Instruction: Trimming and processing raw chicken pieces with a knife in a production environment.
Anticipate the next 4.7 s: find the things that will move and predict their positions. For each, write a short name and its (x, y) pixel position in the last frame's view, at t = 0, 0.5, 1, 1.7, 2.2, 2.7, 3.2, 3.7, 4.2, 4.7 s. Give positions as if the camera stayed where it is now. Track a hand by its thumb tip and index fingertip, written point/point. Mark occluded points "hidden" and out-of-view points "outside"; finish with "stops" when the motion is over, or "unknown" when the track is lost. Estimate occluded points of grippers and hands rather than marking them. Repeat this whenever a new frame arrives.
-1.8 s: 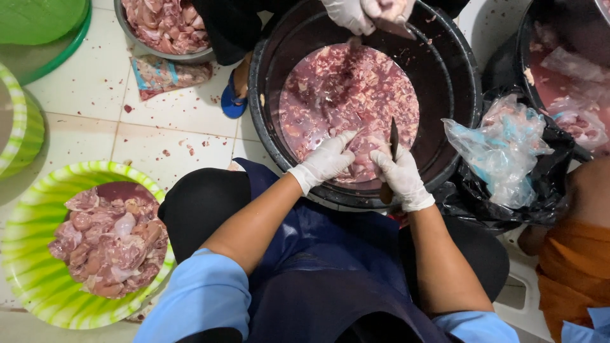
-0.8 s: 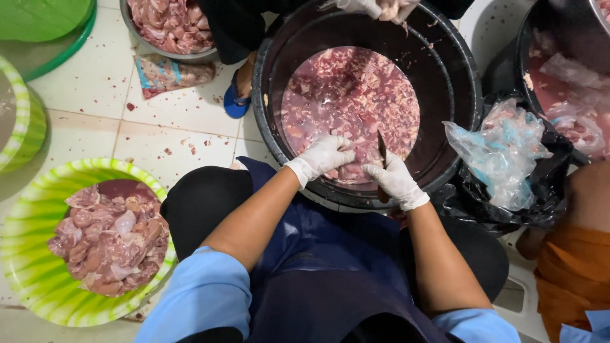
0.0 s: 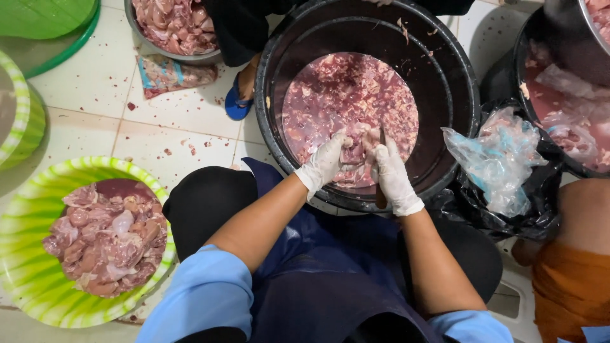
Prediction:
wooden-handled knife: (382, 166) (364, 169) (366, 171) (369, 165) (384, 172) (371, 180) (366, 165) (393, 162) (368, 170) (388, 161)
raw chicken piece: (356, 151) (355, 139) (353, 139) (347, 135) (338, 130) (343, 131) (340, 132) (353, 145) (349, 156) (364, 156)
left hand: (350, 142)/(351, 133) (359, 148)/(356, 123) (357, 150)/(352, 126) (342, 145)/(328, 127) (338, 143)/(322, 122) (342, 146)/(333, 124) (348, 146)/(327, 129) (357, 150)/(358, 130) (363, 168)/(368, 151) (366, 168)/(362, 145)
right hand: (379, 147)/(371, 134) (361, 154)/(363, 130) (357, 156)/(358, 141) (373, 140)/(375, 132) (376, 147)/(383, 122) (355, 164)/(353, 141) (362, 148)/(367, 127) (389, 143)/(392, 136) (360, 157)/(363, 131) (384, 134)/(385, 136)

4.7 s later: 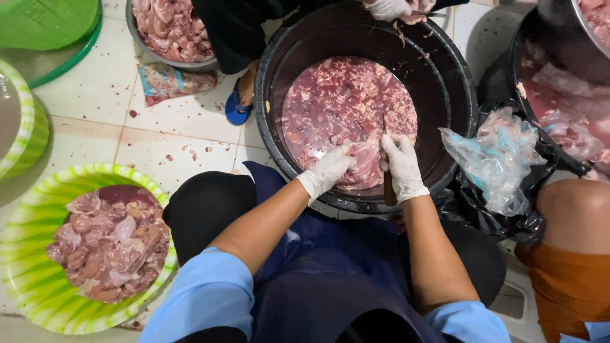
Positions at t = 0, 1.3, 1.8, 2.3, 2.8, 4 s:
wooden-handled knife: (387, 161) (385, 161) (368, 164) (400, 164) (386, 170) (394, 168)
raw chicken piece: (363, 156) (350, 155) (357, 164) (365, 163) (355, 161) (362, 163)
left hand: (366, 168)/(361, 145) (355, 152)/(356, 133) (367, 166)/(366, 150) (364, 165)/(369, 149) (349, 144)/(347, 139) (361, 160)/(368, 151)
right hand: (382, 134)/(384, 136) (390, 135)/(377, 138) (363, 150)/(367, 141) (406, 129)/(399, 132) (380, 143)/(379, 148) (394, 133)/(391, 132)

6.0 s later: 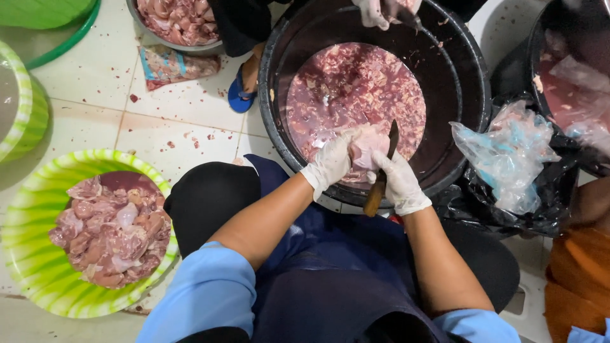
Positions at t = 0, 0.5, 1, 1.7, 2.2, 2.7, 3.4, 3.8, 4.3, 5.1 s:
wooden-handled knife: (384, 169) (390, 176) (403, 164) (408, 159) (388, 178) (392, 180) (396, 179) (402, 171) (410, 165) (400, 184)
left hand: (353, 144)/(356, 136) (374, 151)/(370, 147) (368, 155)/(372, 148) (380, 152)/(383, 141) (382, 174)/(380, 170) (369, 166)/(371, 157) (363, 163)/(367, 155) (365, 155)/(364, 144) (374, 154)/(381, 138) (373, 164)/(382, 156)
right hand: (369, 150)/(373, 153) (375, 155)/(385, 125) (404, 135)/(398, 133) (429, 128)/(400, 138) (377, 164)/(371, 145) (379, 173)/(383, 138) (381, 167)/(386, 137) (396, 146)/(391, 139) (406, 143)/(406, 122) (386, 158)/(379, 138)

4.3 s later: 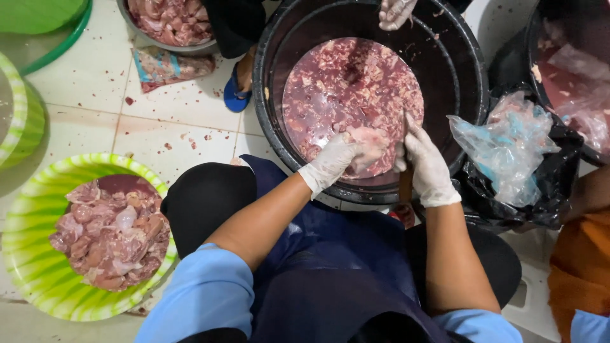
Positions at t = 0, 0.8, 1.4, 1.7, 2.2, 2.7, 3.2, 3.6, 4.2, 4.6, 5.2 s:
wooden-handled knife: (407, 160) (398, 179) (441, 142) (463, 175) (457, 160) (454, 152) (464, 138) (454, 154) (398, 159) (401, 153) (394, 144)
raw chicken piece: (366, 147) (363, 152) (288, 106) (131, 172) hidden hidden hidden hidden hidden hidden hidden
raw chicken piece: hidden hidden hidden hidden hidden hidden hidden (354, 150) (377, 141) (385, 141) (370, 143)
left hand: (370, 150)/(377, 133) (370, 160)/(379, 151) (294, 102)/(296, 109) (133, 163)/(116, 152) (142, 157)/(140, 147) (325, 151)/(322, 154) (337, 171)/(331, 166) (349, 153)/(342, 150) (366, 151)/(368, 149) (370, 164)/(371, 158) (373, 152)/(362, 143)
right hand: (403, 137)/(402, 117) (383, 154)/(376, 134) (460, 128)/(442, 130) (484, 162)/(469, 147) (478, 143)/(461, 136) (468, 134)/(449, 128) (474, 124)/(454, 120) (458, 129)/(449, 127) (379, 147)/(389, 145) (392, 124)/(399, 127) (384, 123)/(384, 132)

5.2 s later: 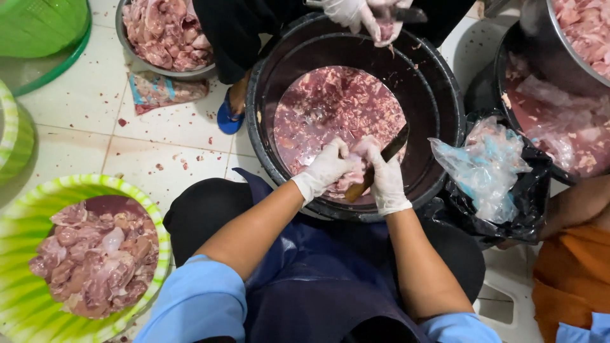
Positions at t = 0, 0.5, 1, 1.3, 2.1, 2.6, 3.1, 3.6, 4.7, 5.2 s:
wooden-handled knife: (379, 161) (400, 162) (388, 168) (377, 181) (372, 172) (393, 165) (375, 167) (373, 169) (382, 177) (388, 173)
left hand: (361, 169)/(351, 160) (350, 170)/(361, 145) (352, 171)/(366, 147) (355, 170)/(367, 144) (355, 159)/(358, 138) (351, 159)/(356, 136) (354, 160)/(359, 137) (354, 162)/(361, 138) (349, 172)/(362, 128) (361, 166)/(371, 138)
right hand: (370, 141)/(370, 150) (407, 133)/(393, 136) (391, 145)/(386, 142) (370, 160)/(378, 137) (368, 161)/(374, 142) (391, 147)/(397, 131) (371, 152)/(376, 137) (370, 158)/(376, 140) (376, 157)/(377, 135) (361, 159)/(389, 131)

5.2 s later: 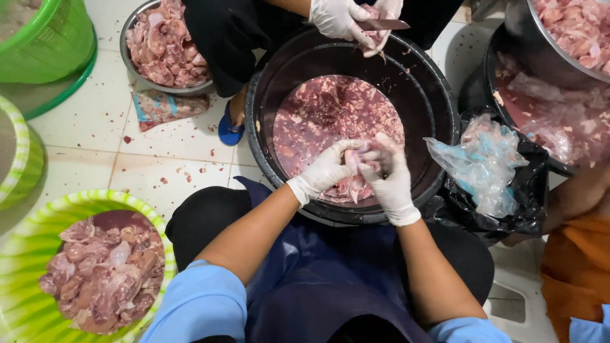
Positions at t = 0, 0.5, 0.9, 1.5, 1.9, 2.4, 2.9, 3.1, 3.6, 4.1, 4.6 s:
wooden-handled knife: (383, 174) (397, 171) (393, 177) (381, 175) (381, 176) (377, 166) (364, 181) (364, 178) (367, 183) (364, 177) (362, 168)
raw chicken piece: (358, 162) (362, 163) (359, 157) (362, 165) (352, 157) (343, 153) (349, 176) stops
left hand: (357, 169)/(365, 142) (352, 172)/(363, 144) (355, 164)/(355, 135) (350, 183)/(362, 154) (354, 169)/(345, 159) (356, 160)/(350, 147) (348, 167)/(346, 162) (349, 168)/(348, 162) (349, 169)/(347, 161) (348, 164)/(345, 159) (351, 162)/(349, 156)
right hand: (356, 162)/(382, 133) (377, 151)/(389, 135) (358, 169)/(370, 136) (365, 161)/(369, 163) (386, 147)/(376, 155) (383, 154)/(369, 158) (363, 169)/(357, 154) (361, 164)/(353, 158) (361, 160)/(355, 157) (357, 162)/(354, 152) (358, 154)/(359, 142)

